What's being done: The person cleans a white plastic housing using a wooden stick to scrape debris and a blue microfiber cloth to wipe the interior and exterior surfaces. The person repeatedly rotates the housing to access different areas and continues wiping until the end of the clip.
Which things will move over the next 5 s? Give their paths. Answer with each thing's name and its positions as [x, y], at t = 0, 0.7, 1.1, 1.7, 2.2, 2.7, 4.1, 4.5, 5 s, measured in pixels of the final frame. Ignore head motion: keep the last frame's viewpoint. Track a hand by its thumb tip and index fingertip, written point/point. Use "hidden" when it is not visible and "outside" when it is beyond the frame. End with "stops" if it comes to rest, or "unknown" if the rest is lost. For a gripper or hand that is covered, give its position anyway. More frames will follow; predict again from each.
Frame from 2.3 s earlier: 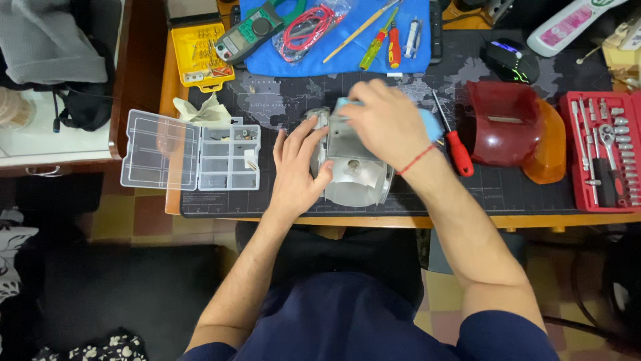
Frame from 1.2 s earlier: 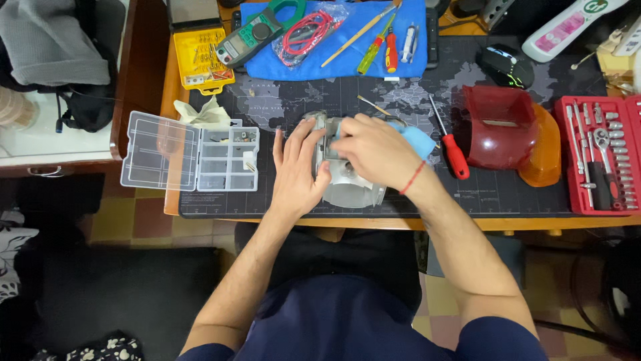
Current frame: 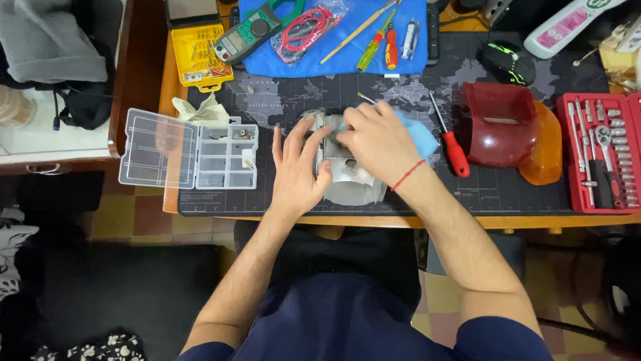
light blue microfiber cloth: [415, 136] [406, 113] [377, 129] [391, 133] [366, 162] [352, 138] [378, 143] [390, 130] [400, 111]
left hand: [328, 162]/[330, 130] [327, 160]/[327, 132] [327, 160]/[324, 130] [327, 161]/[324, 129] [349, 155]/[339, 114] [313, 133]/[305, 127] [382, 175]/[364, 134] [354, 163]/[377, 140] [352, 164]/[327, 108]
right hand: [344, 133]/[353, 140] [402, 81]/[405, 80] [353, 159]/[347, 142] [402, 109]/[398, 90] [383, 138]/[383, 105] [394, 197]/[405, 120] [406, 143]/[401, 103] [386, 144]/[409, 112] [370, 139]/[349, 130]

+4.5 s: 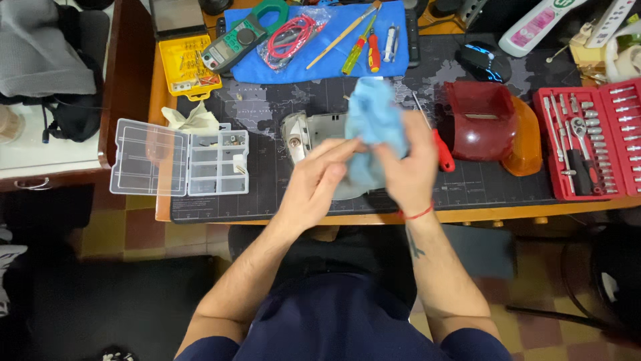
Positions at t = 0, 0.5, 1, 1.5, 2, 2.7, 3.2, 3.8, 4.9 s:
white plastic housing: [329, 143] [335, 153] [334, 152] [337, 154] [339, 153] [339, 152] [340, 153] [340, 150] [337, 134]
light blue microfiber cloth: [374, 128] [384, 111] [387, 116] [395, 111] [391, 109] [397, 118] [348, 121] [402, 155] [370, 162]
left hand: [340, 160]/[361, 137] [340, 163]/[313, 111] [343, 169]/[311, 108] [344, 172]/[312, 110] [344, 176]/[311, 109] [345, 173]/[315, 115] [344, 174]/[315, 116] [340, 169]/[315, 115] [335, 196]/[320, 125]
right hand: [371, 142]/[391, 110] [356, 139]/[336, 131] [344, 146]/[333, 145] [357, 133]/[345, 132] [360, 144]/[350, 149] [356, 138]/[348, 136] [370, 122]/[350, 119] [404, 153]/[386, 143] [344, 187]/[332, 175]

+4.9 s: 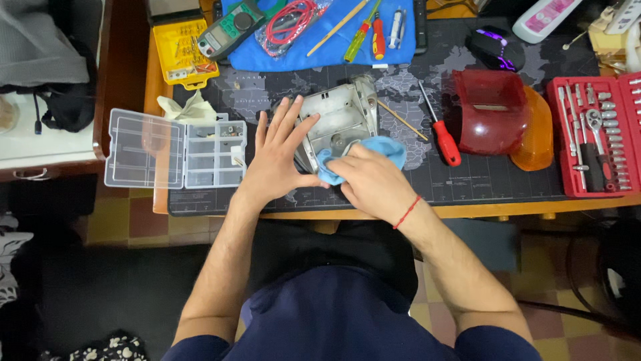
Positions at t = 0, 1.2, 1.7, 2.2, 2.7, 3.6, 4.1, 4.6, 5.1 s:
light blue microfiber cloth: [373, 154] [379, 155] [373, 154] [362, 156] [374, 151] [378, 163] [379, 165] [391, 164] [390, 160]
right hand: [345, 181]/[333, 168] [336, 178]/[323, 161] [329, 150]/[313, 125] [334, 159]/[308, 127] [330, 148]/[301, 117] [323, 159]/[312, 138] [340, 188]/[330, 173] [335, 178]/[321, 166] [342, 184]/[325, 165]

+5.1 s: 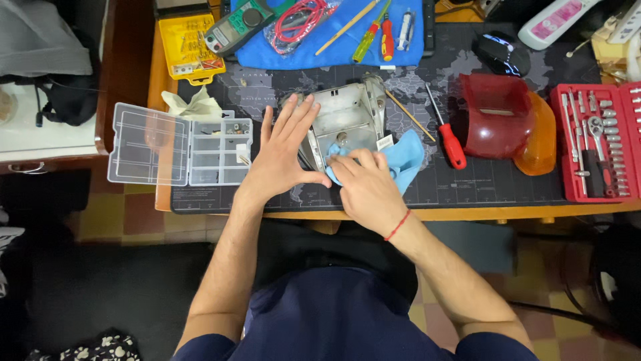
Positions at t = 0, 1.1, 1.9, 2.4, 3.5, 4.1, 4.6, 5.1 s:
white plastic housing: [340, 128] [339, 129] [339, 127] [334, 119] [333, 114] [333, 114] [323, 122] [321, 124]
light blue microfiber cloth: [397, 160] [401, 156] [401, 158] [435, 160] [360, 165] [308, 151] [317, 154] [295, 169]
left hand: [336, 193]/[319, 105] [340, 188]/[323, 112] [340, 188]/[322, 116] [337, 175]/[317, 105] [360, 176]/[352, 151] [302, 157]/[294, 129] [306, 163]/[328, 152] [327, 176]/[334, 164]
right hand: [348, 184]/[331, 164] [350, 172]/[336, 160] [353, 174]/[347, 164] [446, 152]/[434, 131] [382, 150]/[386, 140] [376, 137]/[387, 110] [354, 151]/[349, 121] [348, 158]/[345, 124]

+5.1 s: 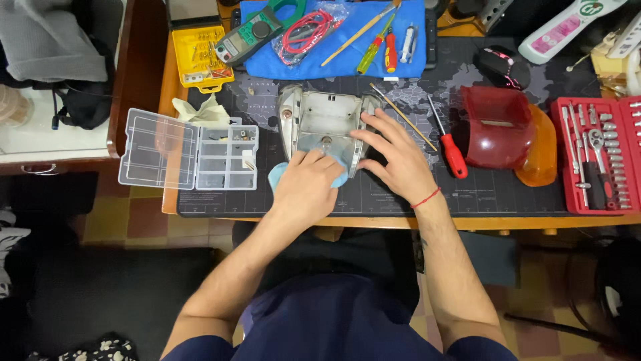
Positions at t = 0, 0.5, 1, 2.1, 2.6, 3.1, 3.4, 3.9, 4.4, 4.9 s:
light blue microfiber cloth: [301, 175] [339, 158] [322, 163] [318, 162] [317, 168] [327, 167] [325, 178] [287, 184] [291, 189] [315, 173]
left hand: [332, 182]/[339, 171] [345, 167]/[348, 146] [339, 162]/[348, 141] [337, 163]/[348, 146] [312, 165]/[322, 144] [347, 161]/[350, 142] [337, 181]/[340, 162] [337, 169]/[339, 165] [334, 165]/[340, 161] [319, 153]/[328, 145]
right hand: [352, 165]/[350, 133] [351, 166]/[350, 133] [351, 168]/[358, 124] [352, 167]/[358, 124] [363, 154]/[357, 127] [360, 158]/[359, 128] [356, 162]/[359, 128] [355, 162]/[359, 127] [353, 161]/[358, 129] [373, 142]/[360, 126]

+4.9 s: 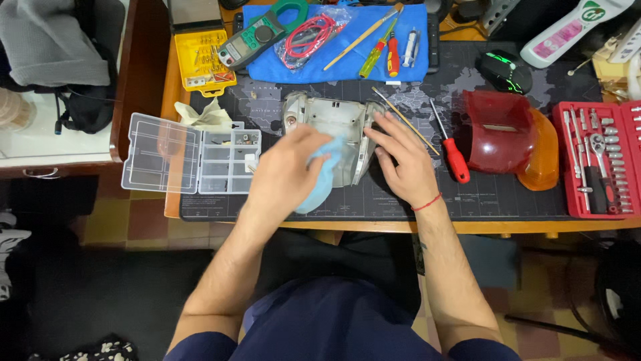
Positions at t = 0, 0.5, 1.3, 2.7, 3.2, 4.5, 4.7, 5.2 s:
light blue microfiber cloth: [319, 178] [351, 178] [415, 144] [404, 151] [414, 153] [355, 187] [346, 185] [347, 184]
left hand: [323, 158]/[331, 150] [352, 160]/[349, 143] [318, 149]/[322, 134] [326, 150]/[330, 141] [325, 150]/[330, 140] [338, 190]/[330, 136] [338, 190]/[330, 142] [338, 188]/[327, 145]
right hand: [376, 147]/[363, 130] [353, 180]/[367, 139] [416, 143]/[421, 122] [370, 165]/[361, 154] [371, 170]/[361, 160] [345, 162]/[350, 165] [337, 160]/[342, 155] [347, 177]/[338, 156]

